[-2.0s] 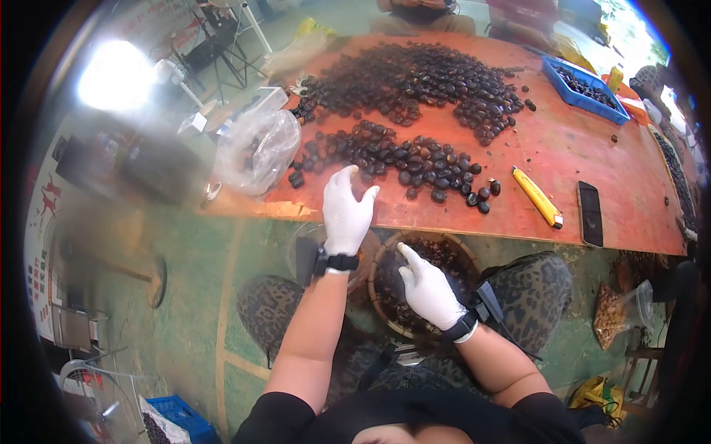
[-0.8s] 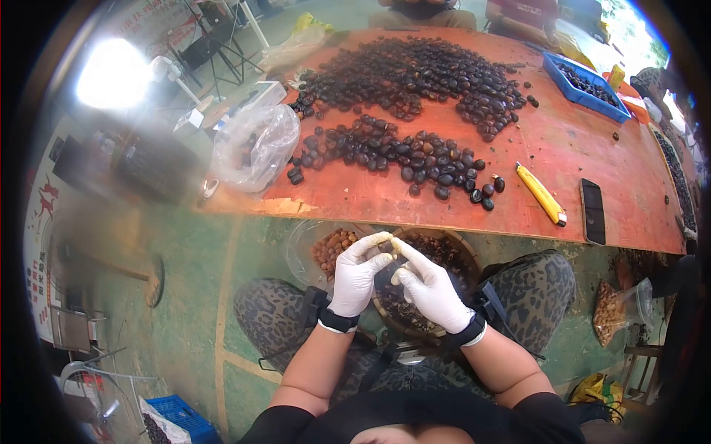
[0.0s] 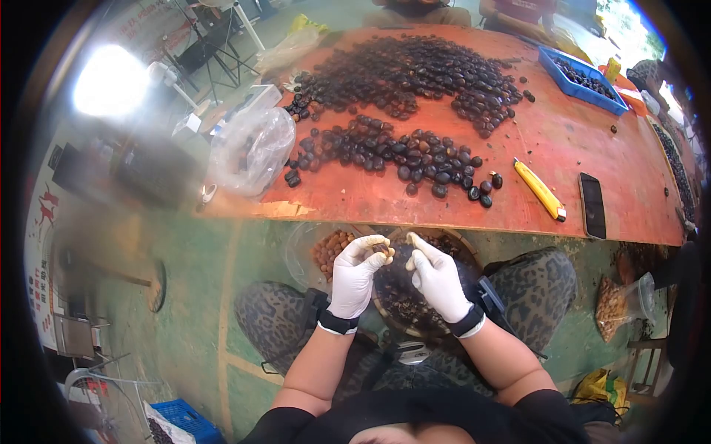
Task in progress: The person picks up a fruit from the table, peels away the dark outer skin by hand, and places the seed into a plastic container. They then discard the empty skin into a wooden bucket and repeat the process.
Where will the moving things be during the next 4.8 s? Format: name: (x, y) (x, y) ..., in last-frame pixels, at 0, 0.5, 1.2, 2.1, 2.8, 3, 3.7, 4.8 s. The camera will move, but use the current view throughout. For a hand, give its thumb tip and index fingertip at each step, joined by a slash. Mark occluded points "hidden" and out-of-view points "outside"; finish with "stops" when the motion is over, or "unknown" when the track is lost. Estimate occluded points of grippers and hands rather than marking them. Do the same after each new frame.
dark fruit with orange seed: (380, 250) (385, 251) (385, 256) (390, 255) (390, 250) (390, 251) stops
left hand: (383, 256)/(381, 239) (389, 258)/(386, 243) (385, 255)/(388, 247) (390, 256)/(390, 246) (387, 257)/(381, 243) (391, 262)/(381, 247) (393, 259)/(393, 244) (395, 255)/(399, 251)
right hand: (413, 256)/(409, 235) (399, 272)/(396, 240) (399, 268)/(391, 249) (406, 265)/(394, 251) (411, 272)/(412, 246) (405, 275)/(403, 243) (418, 264)/(416, 247) (403, 275)/(400, 250)

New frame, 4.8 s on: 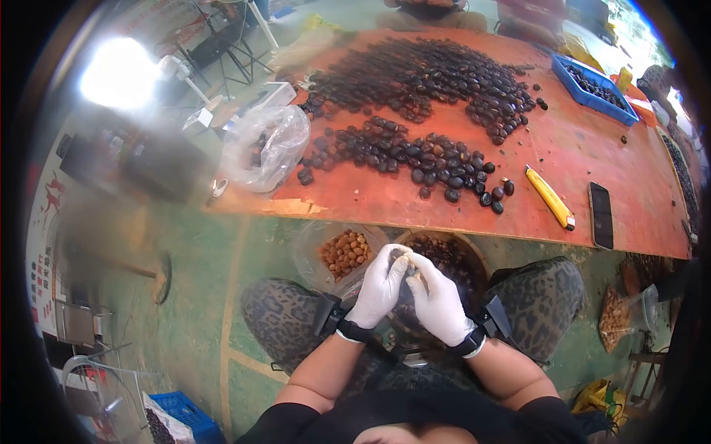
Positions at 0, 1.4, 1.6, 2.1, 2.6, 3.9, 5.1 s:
dark fruit with orange seed: (403, 258) (401, 274) (418, 309) (403, 257) (415, 269) hidden hidden
dark fruit with orange seed: hidden hidden hidden hidden hidden (328, 195) (415, 234)
small peeling knife: (413, 273) hidden hidden hidden hidden hidden (432, 261)
left hand: (406, 257)/(410, 254) (403, 281)/(401, 275) (416, 316)/(417, 312) (407, 260)/(411, 250) (422, 277)/(425, 272) (331, 201)/(329, 186) (416, 249)/(414, 224)
right hand: (413, 278)/(411, 253) (424, 294)/(409, 270) (438, 269)/(432, 242) (429, 275)/(426, 239) (439, 259)/(432, 234) (423, 276)/(422, 247) (430, 280)/(434, 236)

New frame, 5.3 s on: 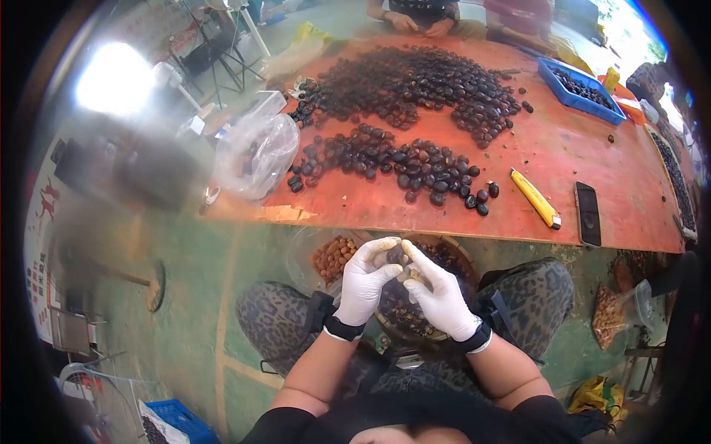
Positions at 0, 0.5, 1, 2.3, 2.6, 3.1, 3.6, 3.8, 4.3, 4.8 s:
left hand: (398, 268)/(392, 242) (386, 257)/(387, 236) (396, 263)/(391, 239) (387, 258)/(382, 242) (389, 263)/(378, 247) (400, 269)/(397, 253) (393, 258)/(389, 237) (390, 260)/(386, 242) stops
right hand: (410, 282)/(409, 242) (413, 270)/(414, 238) (405, 283)/(402, 246) (413, 275)/(413, 249) (401, 279)/(401, 245) (415, 265)/(412, 236) (411, 279)/(406, 249) (407, 281)/(409, 246) (405, 280)/(404, 245) (402, 279)/(400, 246)

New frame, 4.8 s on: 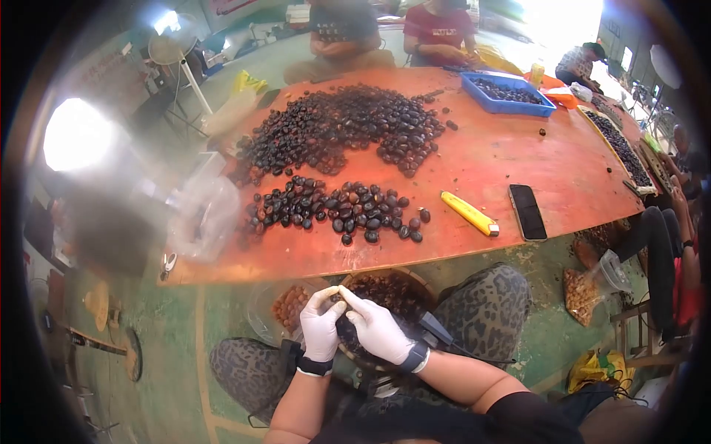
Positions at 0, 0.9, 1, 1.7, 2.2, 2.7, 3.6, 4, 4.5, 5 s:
dark fruit with orange seed: (338, 299) (342, 297) (339, 299) (340, 308) (326, 289) (296, 295) hidden hidden hidden hidden
dark oval fruit: (347, 239) (347, 239) (347, 239) (347, 239) (347, 239) (347, 239) (344, 239) (338, 284) (338, 297) (338, 302)
small peeling knife: (355, 306) (358, 307) (353, 308) hidden hidden hidden (374, 304) (369, 305) (355, 310) (356, 315)
left hand: (341, 304)/(337, 289) (339, 301)/(338, 285) (338, 303)/(339, 286) (343, 314)/(346, 297) (326, 293)/(329, 283) (296, 299)/(293, 292) (355, 244)/(338, 231) (331, 292)/(333, 273) (338, 306)/(332, 289) (344, 310)/(336, 295)
right hand: (352, 316)/(343, 287) (362, 320)/(357, 283) (357, 320)/(350, 284) (357, 315)/(341, 290) (368, 303)/(360, 281) (369, 307)/(366, 283) (376, 315)/(387, 309) (371, 320)/(368, 281) (357, 320)/(344, 290) (356, 324)/(344, 299)

